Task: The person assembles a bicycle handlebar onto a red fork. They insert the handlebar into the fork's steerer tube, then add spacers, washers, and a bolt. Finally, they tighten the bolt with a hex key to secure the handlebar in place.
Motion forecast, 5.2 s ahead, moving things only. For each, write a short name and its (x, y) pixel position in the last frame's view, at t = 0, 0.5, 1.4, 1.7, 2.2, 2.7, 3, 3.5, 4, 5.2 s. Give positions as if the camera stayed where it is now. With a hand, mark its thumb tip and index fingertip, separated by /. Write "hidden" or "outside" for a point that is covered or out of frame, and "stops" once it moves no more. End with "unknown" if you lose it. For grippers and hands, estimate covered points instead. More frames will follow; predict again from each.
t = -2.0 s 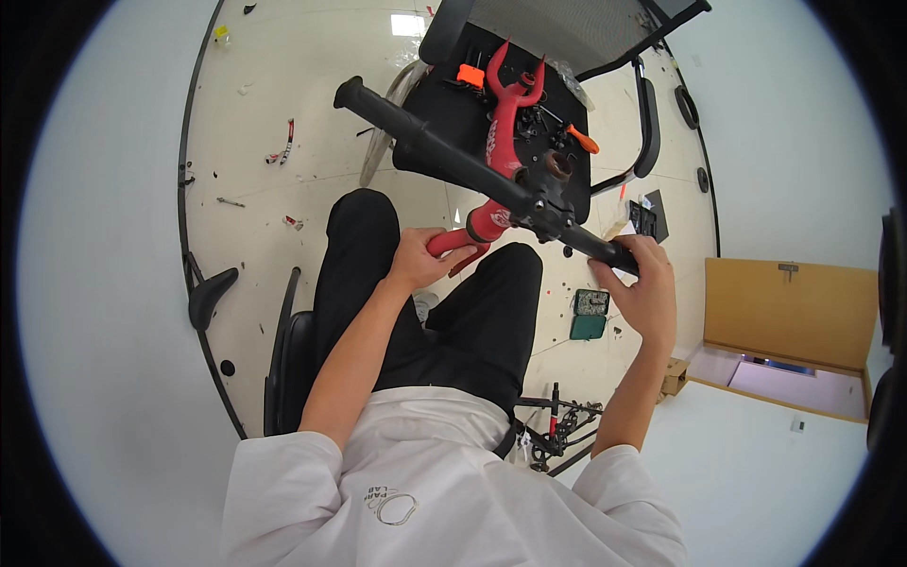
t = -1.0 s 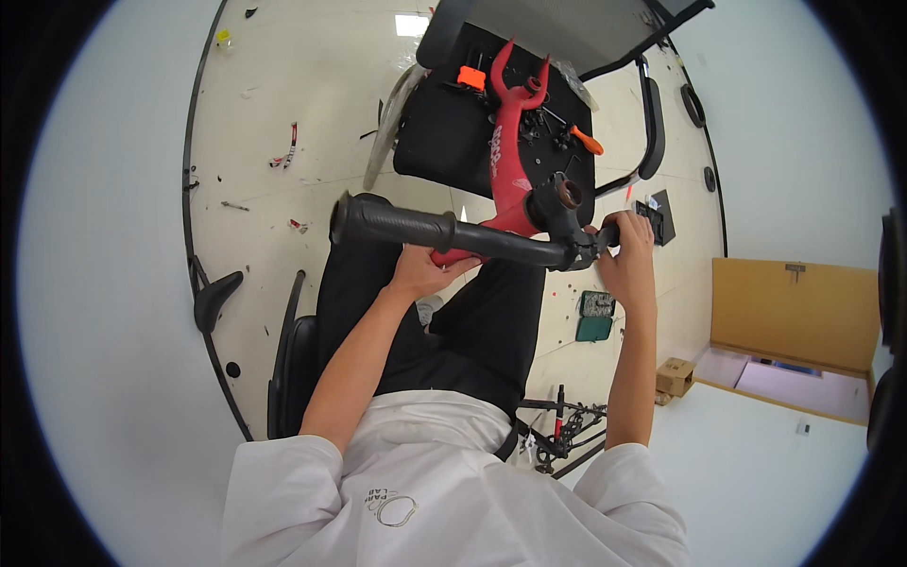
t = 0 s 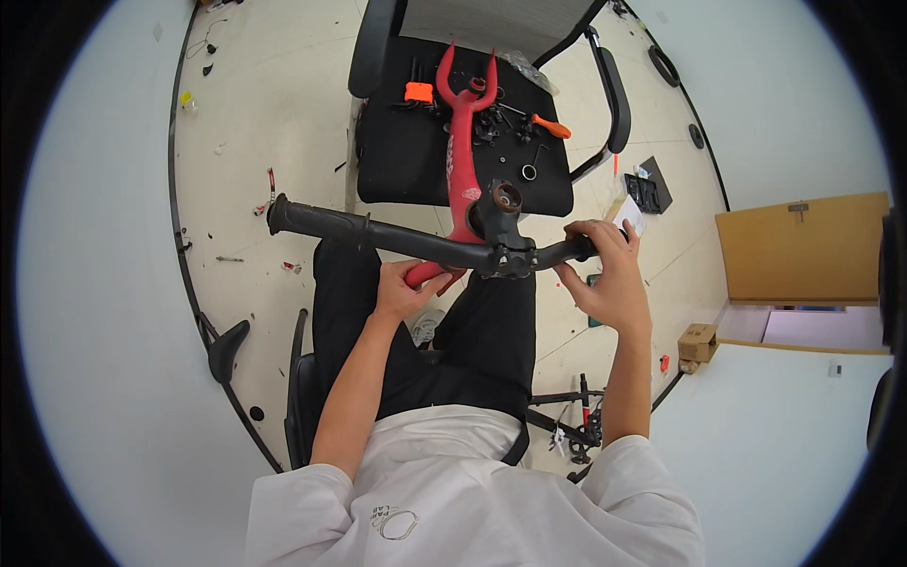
red bicycle frame with fork: (461, 173) (464, 176) (469, 179) (468, 176) (455, 174) (444, 176) (437, 163) (397, 161) (410, 161) (446, 172)
black handlebar with stem: (510, 258) (514, 263) (528, 274) (532, 277) (488, 303) (455, 317) (401, 299) (264, 269) (293, 311) (431, 322)
left hand: (446, 276)/(443, 266) (449, 275)/(446, 264) (448, 280)/(445, 268) (455, 281)/(452, 269) (449, 290)/(435, 287) (438, 276)/(433, 272) (403, 245)/(413, 248) (370, 252)/(363, 254) (390, 259)/(381, 263) (440, 269)/(429, 269)
right hand: (565, 268)/(572, 237) (520, 285)/(537, 211) (538, 179)/(508, 210) (533, 189)/(514, 217) (503, 230)/(485, 241) (465, 339)/(473, 232) (423, 322)/(447, 218) (501, 334)/(508, 324) (526, 227)/(526, 225) (441, 129)/(442, 119)

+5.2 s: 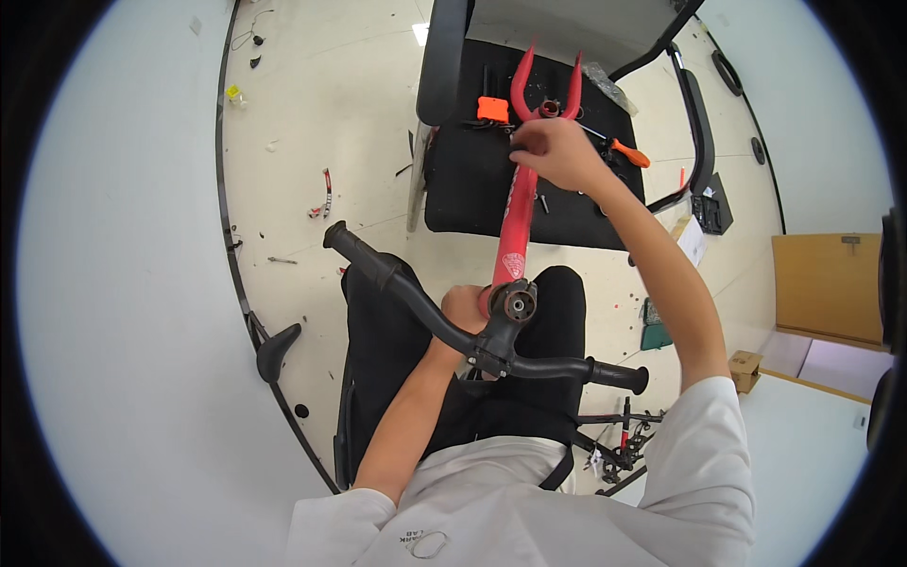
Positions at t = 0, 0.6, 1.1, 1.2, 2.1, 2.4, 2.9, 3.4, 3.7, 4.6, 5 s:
black handlebar with stem: (492, 356) (526, 342) (529, 340) (530, 340) (532, 341) (535, 344) (535, 346) (531, 347) (532, 352) (537, 354) (539, 355)
black top cap with bolt: (520, 143) (593, 299) (571, 306) (572, 306) (570, 313) (569, 318) (574, 321) stops
left hand: (506, 303)/(494, 300) (518, 306)/(498, 299) (515, 303)/(498, 299) (515, 303)/(498, 299) (521, 303)/(498, 298) (521, 305)/(498, 299) (524, 307)/(500, 300) (520, 305)/(499, 300) (524, 307)/(500, 301) stops
right hand: (521, 159)/(521, 146) (601, 294)/(591, 291) (576, 300)/(572, 296) (574, 301)/(572, 297) (578, 323)/(568, 299) (579, 339)/(569, 310) (568, 340)/(573, 314) (570, 339)/(576, 314) (570, 338)/(578, 311) (588, 337)/(600, 326) (609, 334)/(600, 334)

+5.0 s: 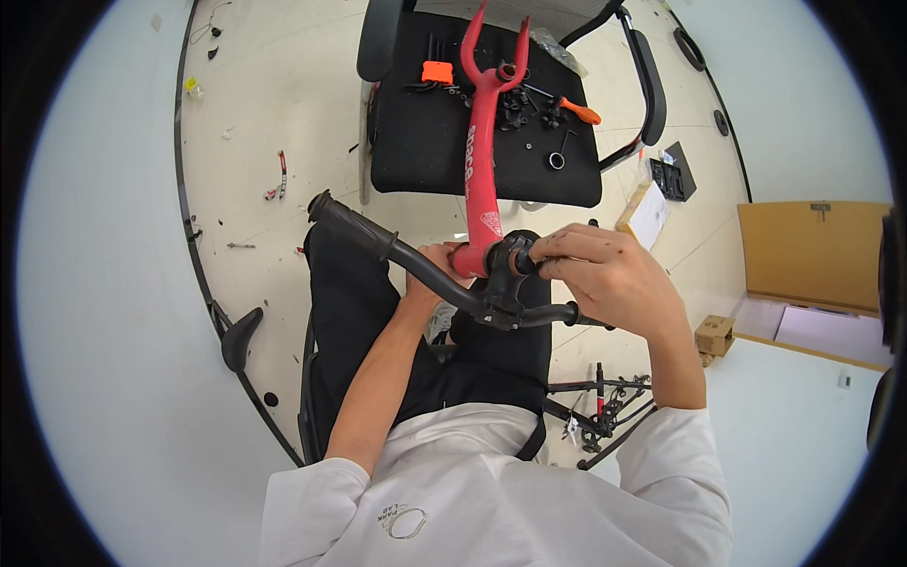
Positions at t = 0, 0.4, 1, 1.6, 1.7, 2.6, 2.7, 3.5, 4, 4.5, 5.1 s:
red bicycle frame with fork: (480, 159) (478, 159) (473, 160) (479, 156) (477, 155) (474, 155) (473, 157) (468, 158) (467, 158) (449, 149) (457, 152)
black handlebar with stem: (497, 312) (497, 313) (478, 332) (486, 316) (488, 312) (478, 316) (468, 320) (454, 323) (448, 330) (361, 306) (402, 333)
black top cap with bolt: (527, 262) (581, 191) hidden hidden hidden hidden hidden hidden hidden hidden hidden
black spacer ring: (556, 160) (556, 160) (556, 164) (520, 257) (519, 257) (503, 263) (493, 265) (478, 267) (472, 272) (371, 244) (414, 281)
left hand: (481, 266)/(460, 260) (475, 263)/(457, 263) (468, 269)/(449, 269) (475, 264)/(456, 262) (473, 264)/(452, 262) (468, 263)/(452, 263) (464, 262)/(448, 261) (457, 259)/(444, 261) (454, 261)/(441, 263) (445, 245)/(425, 248) (455, 255)/(442, 248)
right hand: (562, 268)/(551, 268) (604, 194)/(591, 190) (543, 169)/(552, 151) (522, 283)/(512, 241) (523, 284)/(511, 243) (515, 168)/(518, 157) (498, 166)/(502, 152) (485, 159)/(484, 152) (518, 164)/(519, 160) (534, 141)/(536, 135) (522, 113)/(516, 100)

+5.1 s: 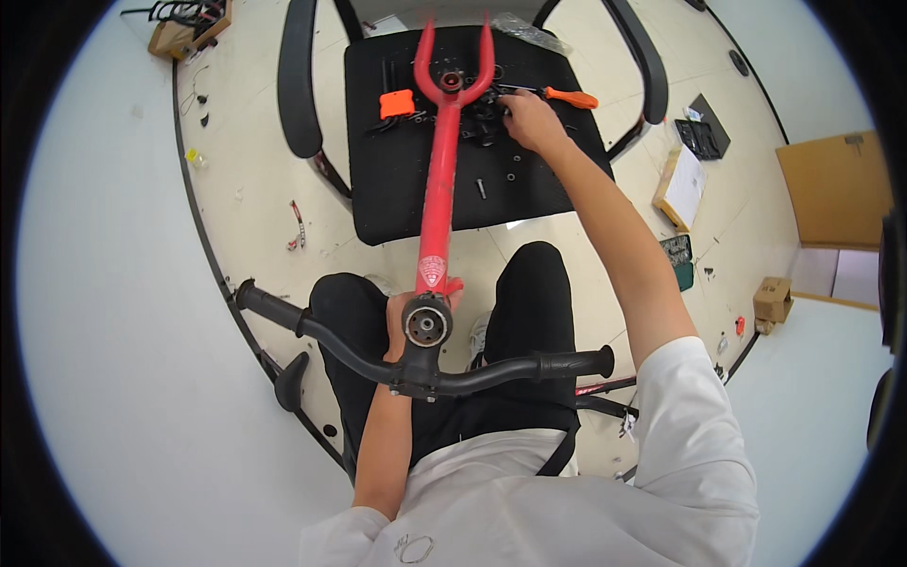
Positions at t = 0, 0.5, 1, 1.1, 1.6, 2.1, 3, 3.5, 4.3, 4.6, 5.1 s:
red bicycle frame with fork: (441, 184) (453, 183) (456, 178) (458, 175) (454, 181) (453, 179) (453, 178) (452, 181) (450, 181) (445, 188) (450, 192)
black handlebar with stem: (417, 380) (456, 364) (469, 326) (470, 320) (470, 323) (478, 328) (482, 328) (484, 330) (497, 307) (497, 304) (510, 310)
black top cap with bolt: hidden (534, 144) (537, 243) (545, 240) (539, 267) (469, 297) (499, 278) (511, 270) (523, 251) (462, 281) (466, 290)
black spacer ring: (425, 325) (474, 303) (483, 264) (484, 258) (487, 261) (488, 266) (496, 264) (497, 266) (510, 232) (509, 232) (523, 241)
right hand: (510, 115)/(501, 102) (535, 136)/(526, 123) (558, 221)/(524, 213) (566, 225)/(538, 212) (558, 246)/(520, 235) (474, 303)/(447, 278) (498, 296)/(475, 251) (521, 252)/(495, 269) (520, 268)/(497, 242) (466, 311)/(441, 262) (469, 314)/(454, 275)

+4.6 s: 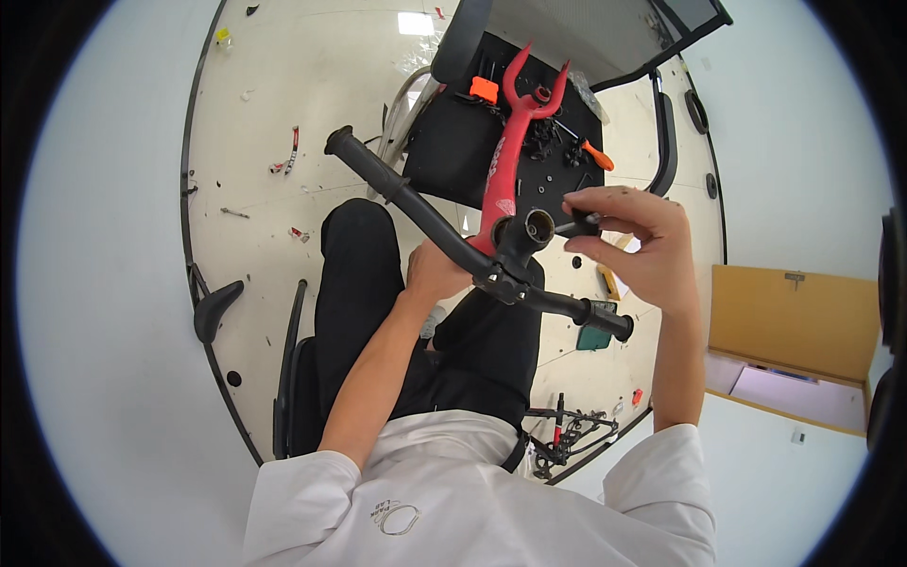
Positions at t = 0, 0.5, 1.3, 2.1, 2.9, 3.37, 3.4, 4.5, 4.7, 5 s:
black handlebar with stem: (505, 281) (512, 290) (507, 303) (510, 306) (509, 308) (511, 306) (511, 306) (518, 307) (525, 313) (517, 307)
black top cap with bolt: (584, 221) (561, 235) (557, 245) (553, 251) stops
black spacer ring: (539, 225) (546, 237) (542, 250) stops
right hand: (573, 245)/(574, 204) (552, 256)/(558, 221) (552, 251)/(565, 238) (565, 261)/(582, 250) (562, 259)/(575, 247) (551, 269)/(554, 240) (550, 269)/(553, 240) (566, 259)/(578, 249) stops

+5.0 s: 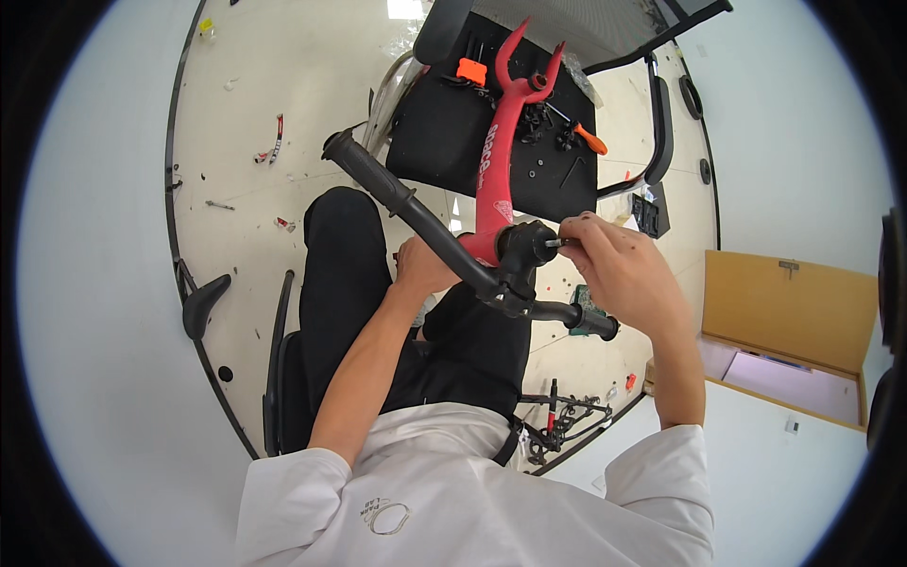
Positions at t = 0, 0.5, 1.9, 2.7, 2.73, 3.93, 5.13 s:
red bicycle frame with fork: (496, 162) (496, 163) (499, 165) (496, 167) (498, 167) (494, 168) (488, 136)
black handlebar with stem: (509, 296) (510, 296) (518, 302) (519, 306) (519, 307) (499, 326) (417, 249)
black top cap with bolt: (547, 244) (549, 245) (554, 253) (552, 257) (552, 258) (536, 279) (461, 198)
black spacer ring: (539, 242) (539, 244) (546, 251) (543, 255) (543, 256) (529, 277) (458, 206)
black hex key: (568, 170) (568, 170) (568, 170) (568, 170) (568, 170) (571, 173) (610, 221)
left hand: (472, 267)/(457, 255) (474, 267)/(458, 255) (476, 270)/(466, 251) (477, 274)/(467, 249) (477, 275)/(468, 248) (465, 269)/(453, 261) (462, 252)/(451, 248)
right hand: (559, 251)/(573, 242) (557, 255)/(573, 244) (561, 260)/(581, 259) (559, 264)/(570, 258) (561, 263)/(571, 257) (569, 177)/(581, 192) (601, 223)/(594, 212)

